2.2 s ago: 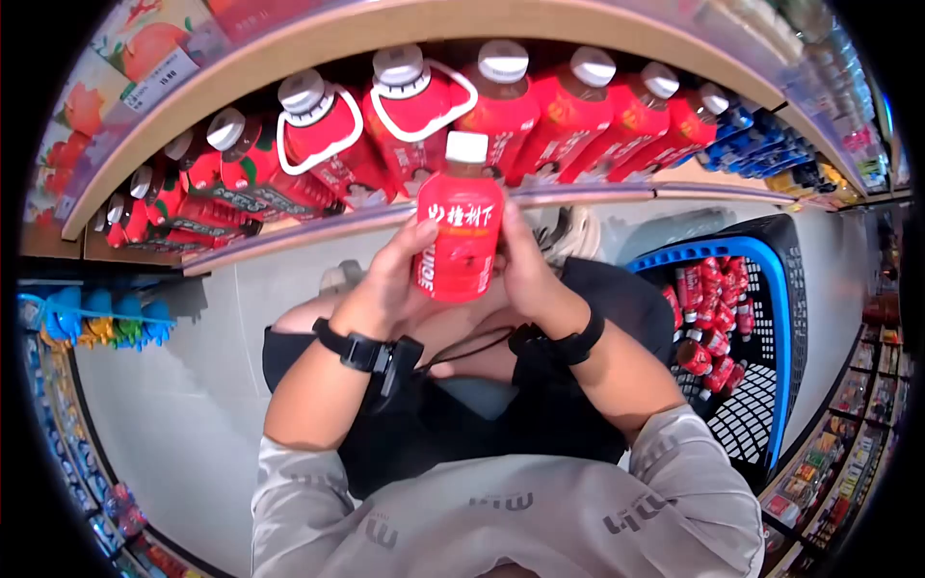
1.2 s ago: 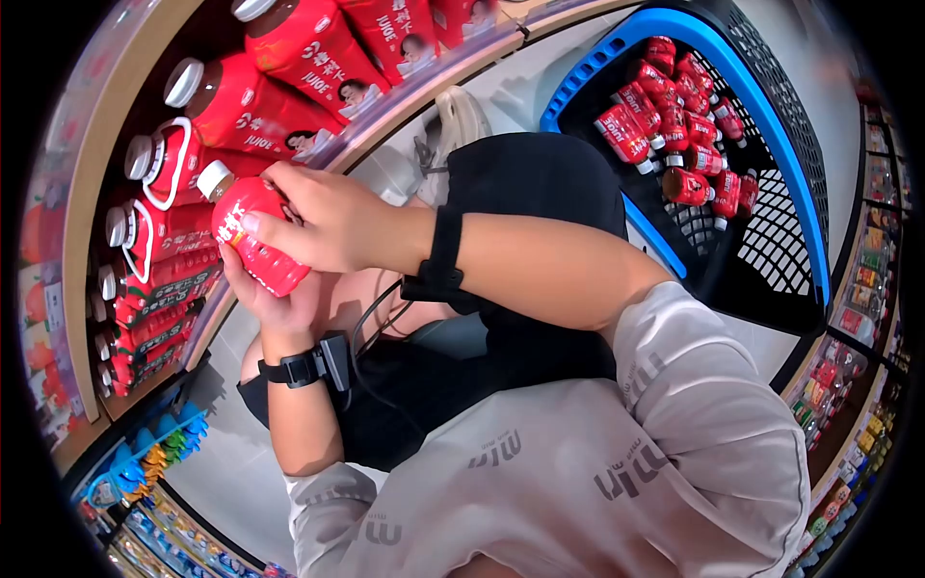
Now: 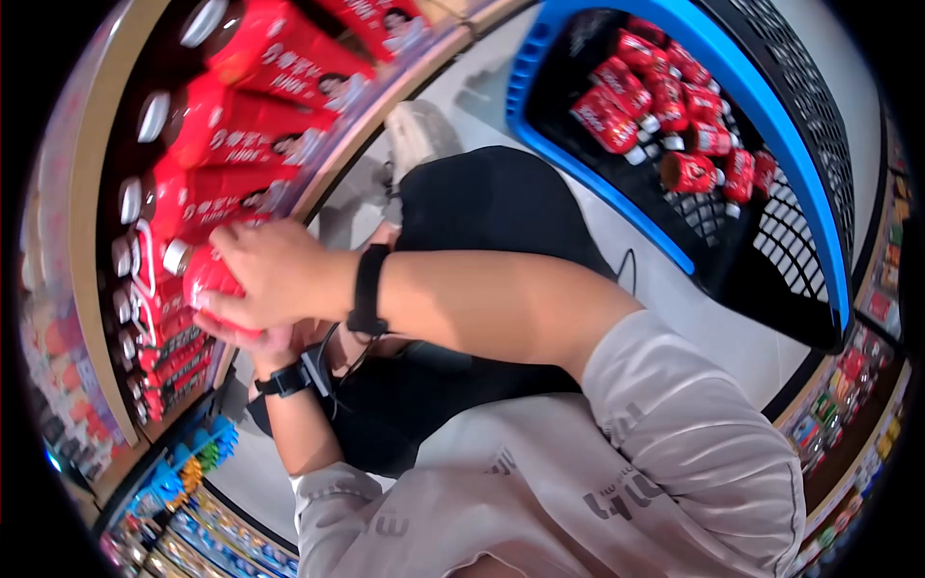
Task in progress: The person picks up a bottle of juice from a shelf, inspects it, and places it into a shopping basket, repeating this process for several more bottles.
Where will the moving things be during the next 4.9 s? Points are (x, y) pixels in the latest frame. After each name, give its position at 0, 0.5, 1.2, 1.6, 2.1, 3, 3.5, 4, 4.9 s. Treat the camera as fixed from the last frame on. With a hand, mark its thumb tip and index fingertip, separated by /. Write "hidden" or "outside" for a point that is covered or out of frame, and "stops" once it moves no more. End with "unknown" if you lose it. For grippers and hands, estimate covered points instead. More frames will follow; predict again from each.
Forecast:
small red juice bottle with white cap: (217, 285) (233, 301) (235, 294) (234, 296) (236, 291) stops
left hand: (261, 297)/(207, 282) (193, 316)/(223, 264) (203, 299)/(225, 261) (200, 302)/(220, 261) (201, 298)/(220, 257) (206, 292)/(227, 255) stops
right hand: (213, 300)/(234, 245) (204, 302)/(213, 266) (207, 283)/(217, 265) (208, 299)/(221, 267) (210, 291)/(222, 262) (216, 286)/(232, 260) stops

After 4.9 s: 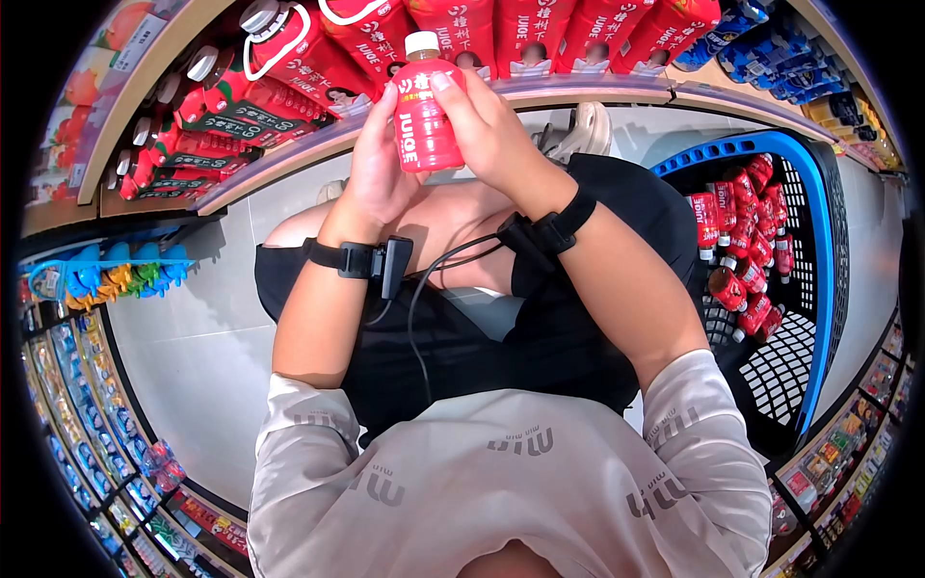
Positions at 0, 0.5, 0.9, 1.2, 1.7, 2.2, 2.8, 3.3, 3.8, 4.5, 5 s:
small red juice bottle with white cap: (429, 110) (429, 110) (429, 110) (429, 111) (429, 111) (428, 110) (429, 111) (429, 113) (428, 112) (417, 131) (414, 138)
left hand: (386, 82)/(438, 78) (388, 83)/(439, 79) (383, 82)/(440, 80) (384, 83)/(440, 81) (386, 83)/(442, 81) (389, 83)/(445, 84) (391, 84)/(446, 87) (393, 86)/(447, 90) (384, 86)/(443, 85) (368, 85)/(437, 87) (364, 86)/(433, 88)
right hand: (440, 79)/(442, 88) (440, 78)/(442, 88) (439, 79)/(443, 90) (439, 79)/(443, 91) (440, 79)/(444, 91) (439, 79)/(444, 93) (440, 81)/(440, 86) (439, 82)/(442, 90) (438, 84)/(443, 91) (447, 81)/(432, 93) (431, 103)/(423, 69)

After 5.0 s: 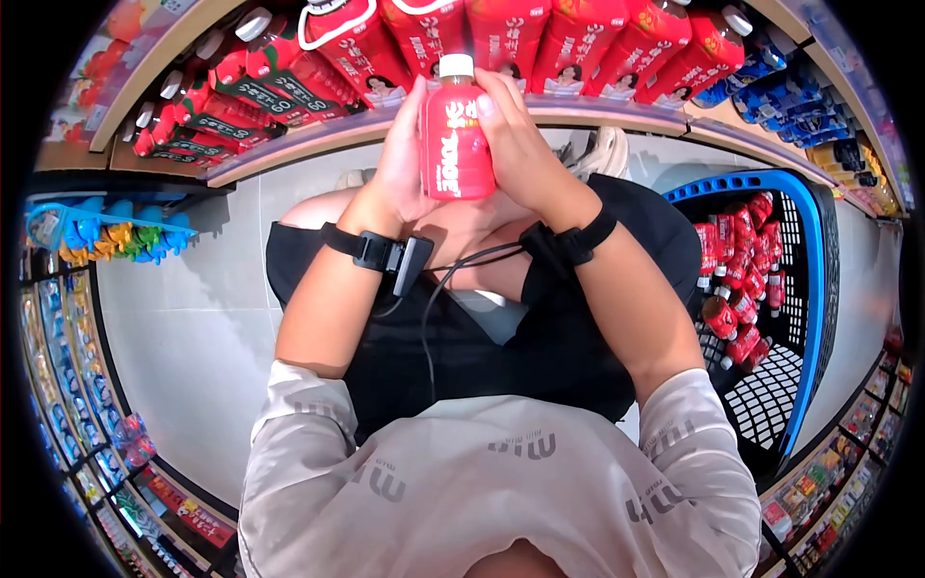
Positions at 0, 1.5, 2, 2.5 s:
small red juice bottle with white cap: (458, 134) (701, 249) hidden hidden
left hand: (418, 77)/(482, 91) (652, 256)/(677, 189) (757, 310)/(753, 277) (742, 294)/(726, 281)
right hand: (482, 104)/(475, 71) (661, 272)/(721, 214) (722, 281)/(709, 270) (739, 271)/(737, 273)

